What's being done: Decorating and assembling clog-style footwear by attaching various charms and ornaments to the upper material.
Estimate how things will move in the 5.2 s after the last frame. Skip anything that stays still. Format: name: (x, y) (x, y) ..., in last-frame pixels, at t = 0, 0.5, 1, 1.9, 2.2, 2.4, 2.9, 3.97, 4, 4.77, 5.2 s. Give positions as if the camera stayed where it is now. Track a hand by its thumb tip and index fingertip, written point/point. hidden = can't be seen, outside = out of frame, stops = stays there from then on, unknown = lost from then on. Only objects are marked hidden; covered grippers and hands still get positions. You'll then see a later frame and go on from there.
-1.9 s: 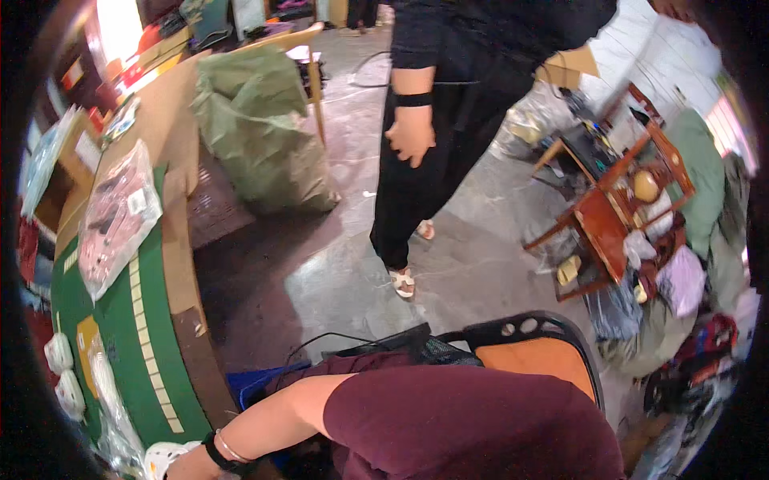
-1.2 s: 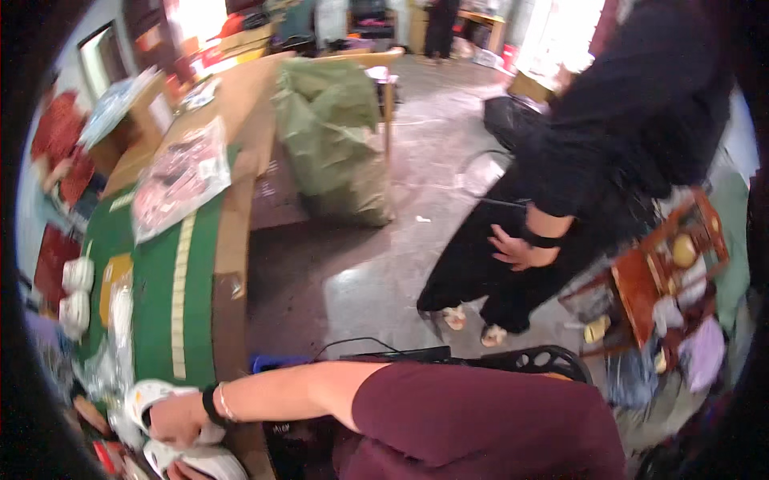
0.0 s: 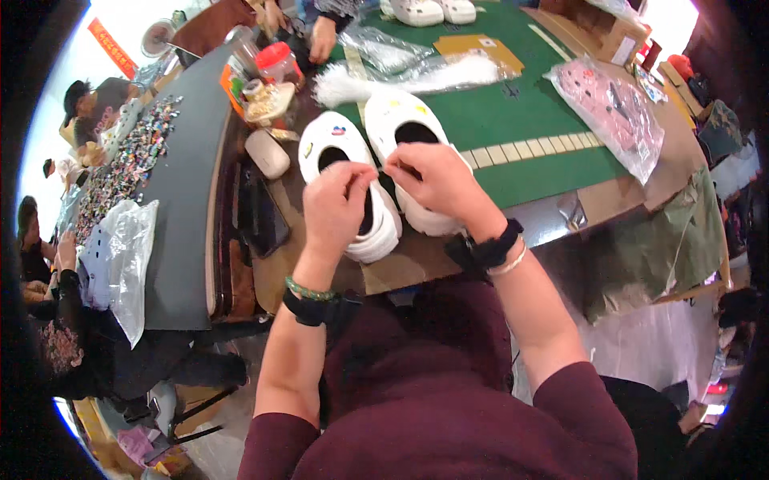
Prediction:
thin white plastic tie: (380, 172) (388, 182) (390, 183) (383, 183) (382, 185) (383, 186) (386, 182) (383, 184) (383, 185) (381, 178) (383, 185)
left hand: (367, 174)/(366, 170) (379, 183)/(377, 181) (383, 185)/(381, 183) (369, 188)/(368, 185) (372, 188)/(371, 186) (371, 187)/(368, 184) (372, 187)/(371, 182) (371, 188)/(368, 185) (371, 188)/(369, 185) (370, 188)/(367, 178) (374, 191)/(373, 188)
right hand: (388, 172)/(394, 168) (397, 184)/(401, 180) (399, 185)/(401, 180) (396, 183)/(398, 178) (390, 191)/(392, 186) (391, 190)/(393, 185) (394, 187)/(399, 180) (392, 187)/(394, 182) (392, 187)/(394, 182) (401, 183)/(400, 179) (397, 189)/(396, 183)

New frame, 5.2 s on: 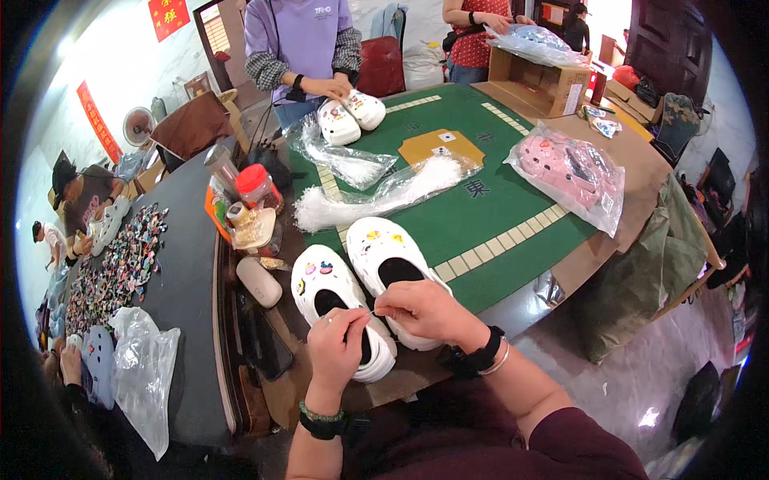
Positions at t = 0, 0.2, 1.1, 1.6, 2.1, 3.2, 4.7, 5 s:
white clog with pink and blue charms: (334, 306) (334, 306) (334, 306) (341, 319) (344, 324) (342, 322) stops
white clog with yellow charms: (395, 276) (395, 276) (395, 276) (408, 292) (419, 303) stops
thin white plastic tie: (371, 312) (375, 312) (380, 315) (395, 360) (401, 386) (399, 387) (369, 314) (387, 340)
left hand: (363, 318)/(362, 315) (364, 316)/(363, 313) (363, 324)/(363, 322) (377, 362)/(376, 362) (390, 395)/(391, 392) (383, 401)/(382, 395) (352, 328)/(349, 326) (379, 349)/(377, 348)
right hand: (384, 314)/(382, 309) (385, 314)/(385, 309) (400, 316)/(399, 304) (420, 375)/(419, 361) (419, 395)/(417, 382) (424, 395)/(416, 381) (431, 320)/(415, 304) (395, 314)/(414, 327)

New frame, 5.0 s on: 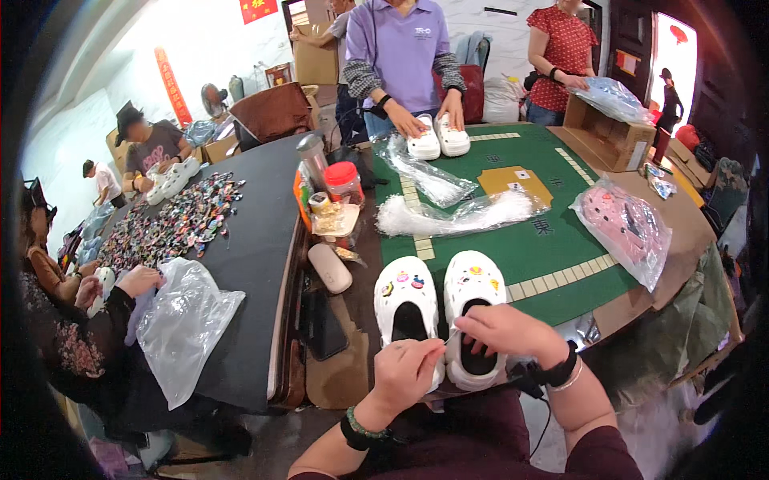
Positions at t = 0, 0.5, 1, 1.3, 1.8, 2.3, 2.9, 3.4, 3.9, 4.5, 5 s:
white clog with pink and blue charms: (407, 317) (408, 320) (412, 315) (412, 315) (402, 313) (402, 308) (408, 304) (493, 292) (505, 328) (519, 344) (526, 342)
white clog with yellow charms: (476, 314) (472, 309) (470, 306) (463, 304) (459, 299) (459, 292) (462, 286) (448, 262) (453, 299) (444, 314) (445, 322)
left hand: (440, 347)/(439, 345) (440, 366)/(445, 358) (431, 364)/(430, 359) (435, 366)/(436, 363) (444, 369)/(444, 366) (451, 371)/(453, 367) (459, 377)/(464, 370) (491, 405)/(499, 396) (493, 432)/(504, 423) (490, 461)/(511, 445) (493, 457)/(511, 444)
right hand: (459, 320)/(469, 336) (442, 300)/(462, 319) (444, 322)/(463, 346) (417, 314)/(435, 318) (403, 325)/(435, 315) (429, 303)/(443, 302) (443, 291)/(451, 294) (504, 305)/(483, 289) (500, 337)/(481, 324) (508, 338)/(494, 318) (499, 329)/(487, 305)

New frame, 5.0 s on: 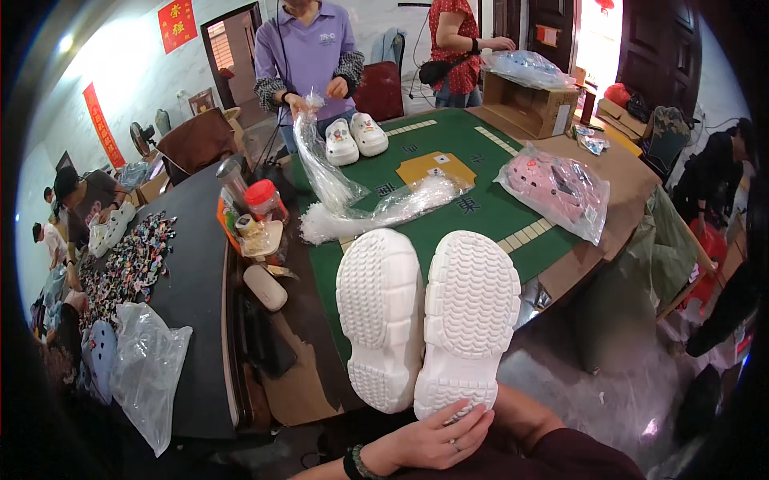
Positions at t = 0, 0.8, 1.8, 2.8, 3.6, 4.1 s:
white clog with pink and blue charms: (469, 322) (380, 312) (339, 334) (334, 329) stops
white clog with yellow charms: (381, 318) (431, 267) (395, 301) (387, 307) (391, 305) (402, 311)
thin white plastic tie: hidden hidden (384, 355) (373, 335) (386, 347) hidden
left hand: (467, 442)/(482, 426) (413, 404)/(416, 401) (368, 369)/(366, 369) (349, 351)/(347, 351) (373, 348)/(368, 350) (373, 351)/(371, 352)
right hand: (436, 315)/(421, 293) (403, 295)/(418, 289) (408, 363)/(419, 344) (400, 343)/(405, 327) (405, 368)/(408, 353) (413, 305)/(409, 260)

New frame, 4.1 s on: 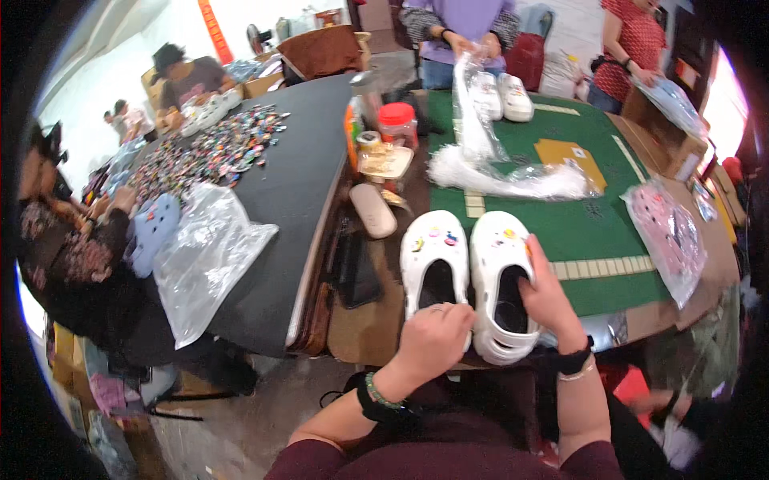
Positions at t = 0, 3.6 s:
right hand: (517, 284)/(530, 238) (580, 315)/(578, 286)

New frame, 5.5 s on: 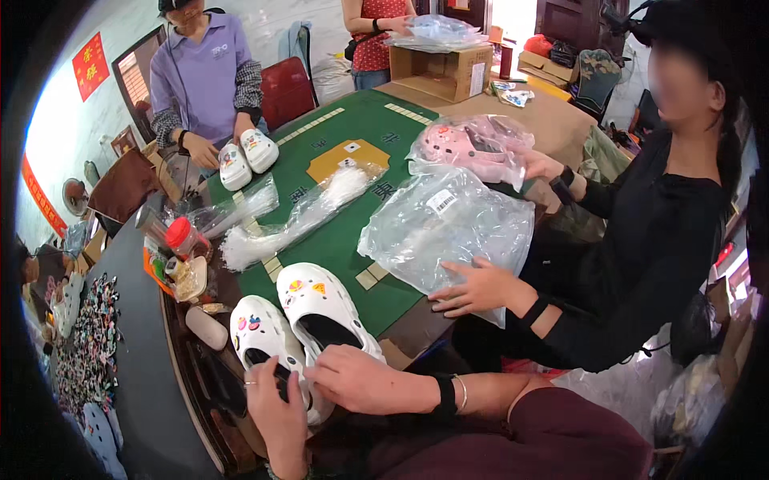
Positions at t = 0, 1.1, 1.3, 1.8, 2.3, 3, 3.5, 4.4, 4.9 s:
thin white plastic tie: (300, 374) (296, 336) (316, 322) (345, 316) (332, 317) (336, 322) (333, 325) (339, 325) (339, 323)
left hand: (292, 378)/(275, 361) (271, 351)/(259, 330) (281, 338)/(285, 326) (323, 338)/(321, 330) (316, 337)/(314, 325) (316, 337)/(314, 331) (311, 341)/(308, 335) (322, 343)/(320, 336) (320, 341)/(318, 335)
right hand: (320, 390)/(308, 375) (328, 376)/(324, 363) (332, 372)/(326, 358) (345, 335)/(337, 314) (330, 332)/(328, 329) (335, 334)/(335, 330) stops

